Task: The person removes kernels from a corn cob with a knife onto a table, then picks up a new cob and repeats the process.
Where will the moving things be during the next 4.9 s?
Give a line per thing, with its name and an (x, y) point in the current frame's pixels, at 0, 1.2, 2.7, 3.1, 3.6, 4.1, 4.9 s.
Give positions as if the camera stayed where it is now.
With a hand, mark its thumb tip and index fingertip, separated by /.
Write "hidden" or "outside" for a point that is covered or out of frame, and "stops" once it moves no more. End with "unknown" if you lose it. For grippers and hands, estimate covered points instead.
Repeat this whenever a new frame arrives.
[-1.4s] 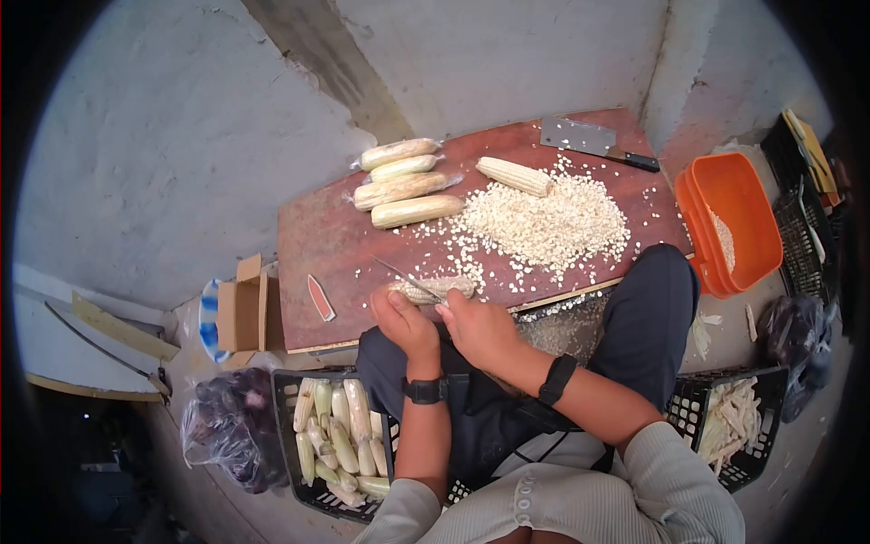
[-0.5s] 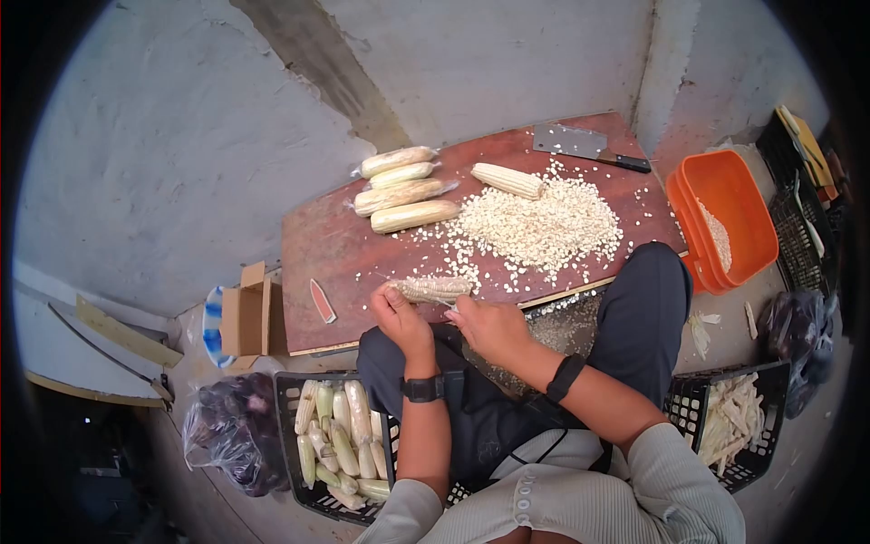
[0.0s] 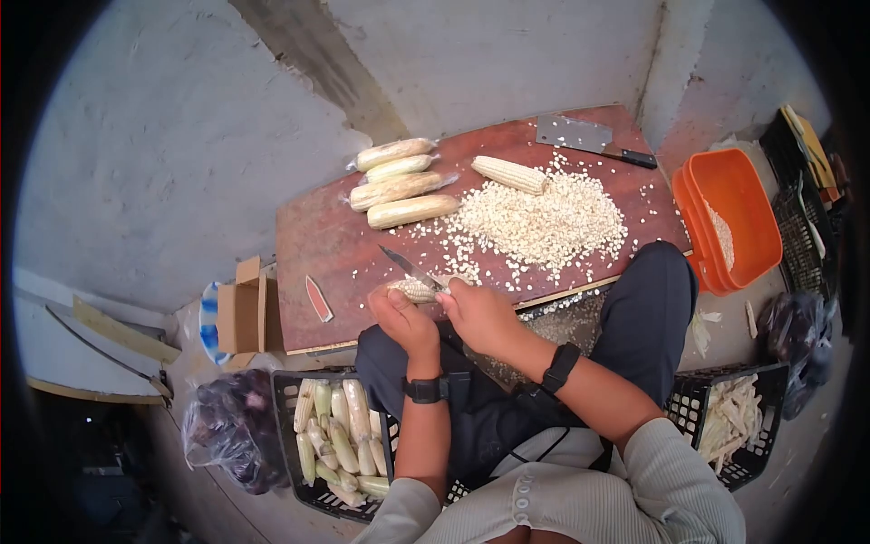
small knife with pink handle: (426, 277) (465, 266) (445, 290) (460, 302) (448, 289) (438, 275) (477, 292)
left hand: (393, 292)/(396, 289) (385, 285)/(389, 286) (387, 287)/(385, 292) (381, 272)/(383, 278) (385, 267)/(381, 277) (388, 274)/(383, 283) (392, 270)/(383, 276)
right hand: (441, 298)/(459, 300) (477, 288)/(489, 291) (461, 306)/(478, 307) (473, 314)/(493, 310) (459, 301)/(476, 298) (447, 289)/(459, 301) (487, 302)/(501, 298)

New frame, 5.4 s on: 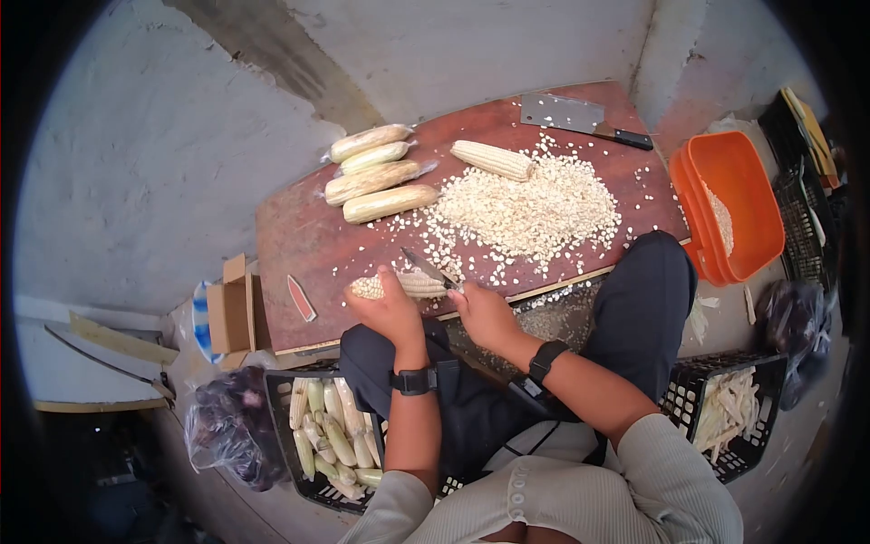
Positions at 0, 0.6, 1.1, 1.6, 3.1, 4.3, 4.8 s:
partly cut corn cob: (406, 284) (398, 291) (398, 287) (408, 287) (387, 292) (401, 291) (408, 289)
small knife with pink handle: (438, 276) (460, 286) (469, 293) (449, 272) (437, 274) (412, 304) (423, 300)
left hand: (382, 268)/(367, 276) (362, 277)/(354, 282) (367, 268)/(364, 269) (383, 269)/(377, 277) (347, 276)/(346, 277) (356, 296)/(374, 281) (382, 292)/(377, 282)
right hand: (453, 294)/(467, 301) (474, 302)/(490, 302) (478, 301)/(495, 295) (458, 289)/(470, 299) (448, 290)/(461, 298) (432, 325)/(443, 317) (441, 321)/(459, 317)

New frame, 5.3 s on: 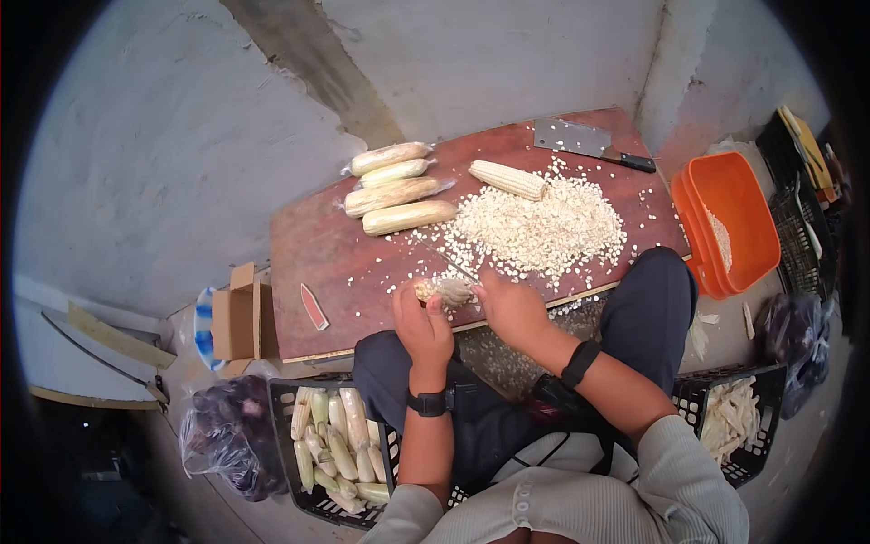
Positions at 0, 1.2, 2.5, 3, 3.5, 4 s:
partly cut corn cob: (443, 291) (423, 298) stops
small knife with pink handle: (468, 273) (427, 297) (441, 316) (424, 286) (442, 311) (455, 311)
left hand: (438, 293)/(421, 280) (400, 296)/(385, 287) (383, 295)/(380, 294) (384, 294)/(377, 297) (381, 293)/(380, 295) (374, 290)/(379, 293)
right hand: (476, 290)/(491, 289) (448, 316)/(464, 314) (454, 332)/(472, 327) (431, 309)/(443, 320) (460, 330)/(479, 327) (467, 323)/(485, 319)

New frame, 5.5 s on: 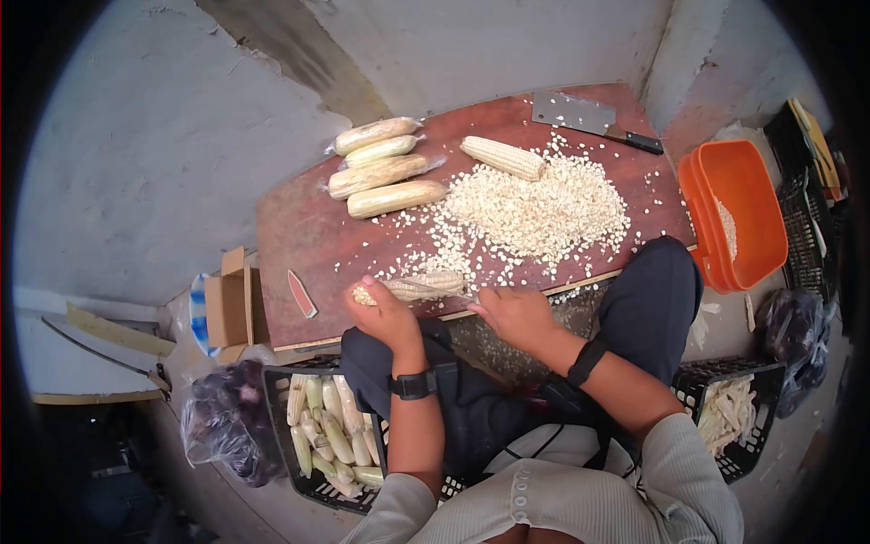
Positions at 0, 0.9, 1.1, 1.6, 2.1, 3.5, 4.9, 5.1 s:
small knife with pink handle: (457, 294) (440, 267) (449, 260) (480, 297) (456, 291) (476, 294) (421, 315) (427, 315)
left hand: (367, 278)/(366, 282) (382, 278)/(380, 282) (372, 286)/(372, 290) (360, 279)/(360, 286) (365, 274)/(365, 281) (350, 277)/(356, 284) (358, 301)/(372, 291) (359, 302)/(374, 289)
right hand: (474, 309)/(493, 304) (453, 281)/(469, 293) (462, 278)/(471, 297) (488, 309)/(504, 302) (462, 302)/(483, 302) (481, 305)/(498, 302) (433, 330)/(454, 324) (443, 330)/(463, 323)

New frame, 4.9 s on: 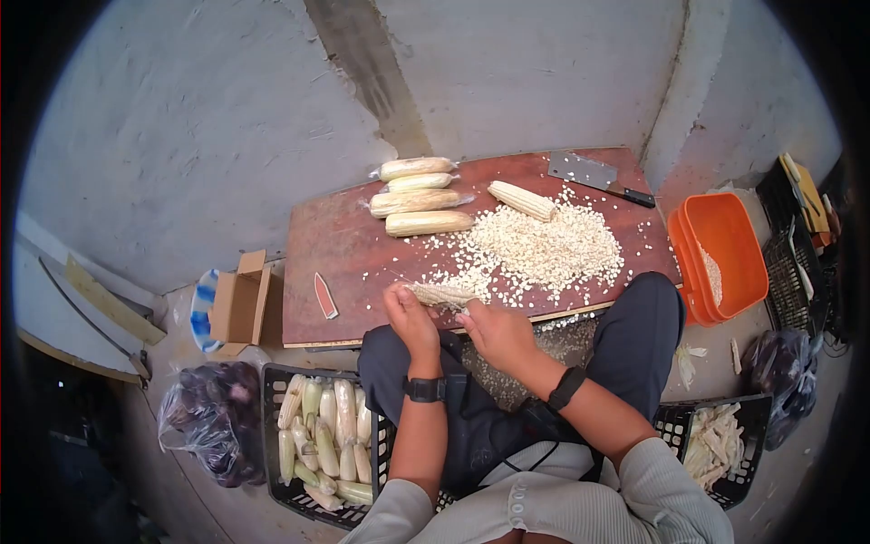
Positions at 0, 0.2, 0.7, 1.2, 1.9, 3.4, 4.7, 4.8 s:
small knife with pink handle: (453, 306) (457, 307) (465, 303) (460, 289) (455, 302) (462, 303) stops
left hand: (398, 289)/(408, 286) (400, 289)/(411, 285) (411, 282)/(408, 280) (416, 280)/(414, 279) (411, 284)/(410, 284) (408, 280)/(406, 287) stops
right hand: (462, 318)/(478, 317) (469, 320)/(486, 318) (480, 320)/(499, 316) (477, 305)/(492, 308) (467, 318)/(483, 319) (474, 319)/(492, 318) (478, 321)/(492, 317) (482, 322)/(493, 316)

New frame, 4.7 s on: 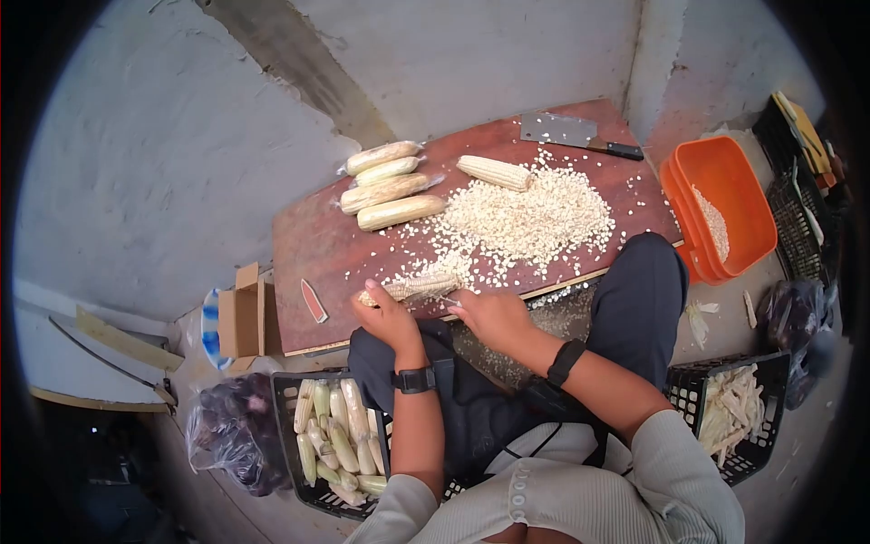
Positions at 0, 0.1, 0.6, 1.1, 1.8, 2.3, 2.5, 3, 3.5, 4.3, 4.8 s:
small knife with pink handle: (438, 295) (441, 296) (430, 285) (415, 270) (444, 302) (440, 292) (434, 281) (441, 267) (448, 299) (428, 267) (451, 296)
left hand: (370, 283)/(376, 290) (371, 282)/(377, 290) (376, 276)/(377, 286) (383, 278)/(381, 287) (386, 280)/(379, 290) (395, 274)/(393, 284) (398, 270)/(391, 279) (394, 280)/(387, 288) (394, 275)/(386, 283) (401, 268)/(395, 279) (391, 272)/(387, 285)
right hand: (453, 312)/(469, 305) (459, 312)/(471, 303) (445, 299)/(464, 297) (426, 287)/(441, 298) (463, 319)/(479, 315) (463, 308)/(473, 305) (444, 298)/(462, 297) (450, 285)/(464, 288) (473, 317)/(483, 316) (441, 281)/(448, 290) (473, 314)/(484, 311)

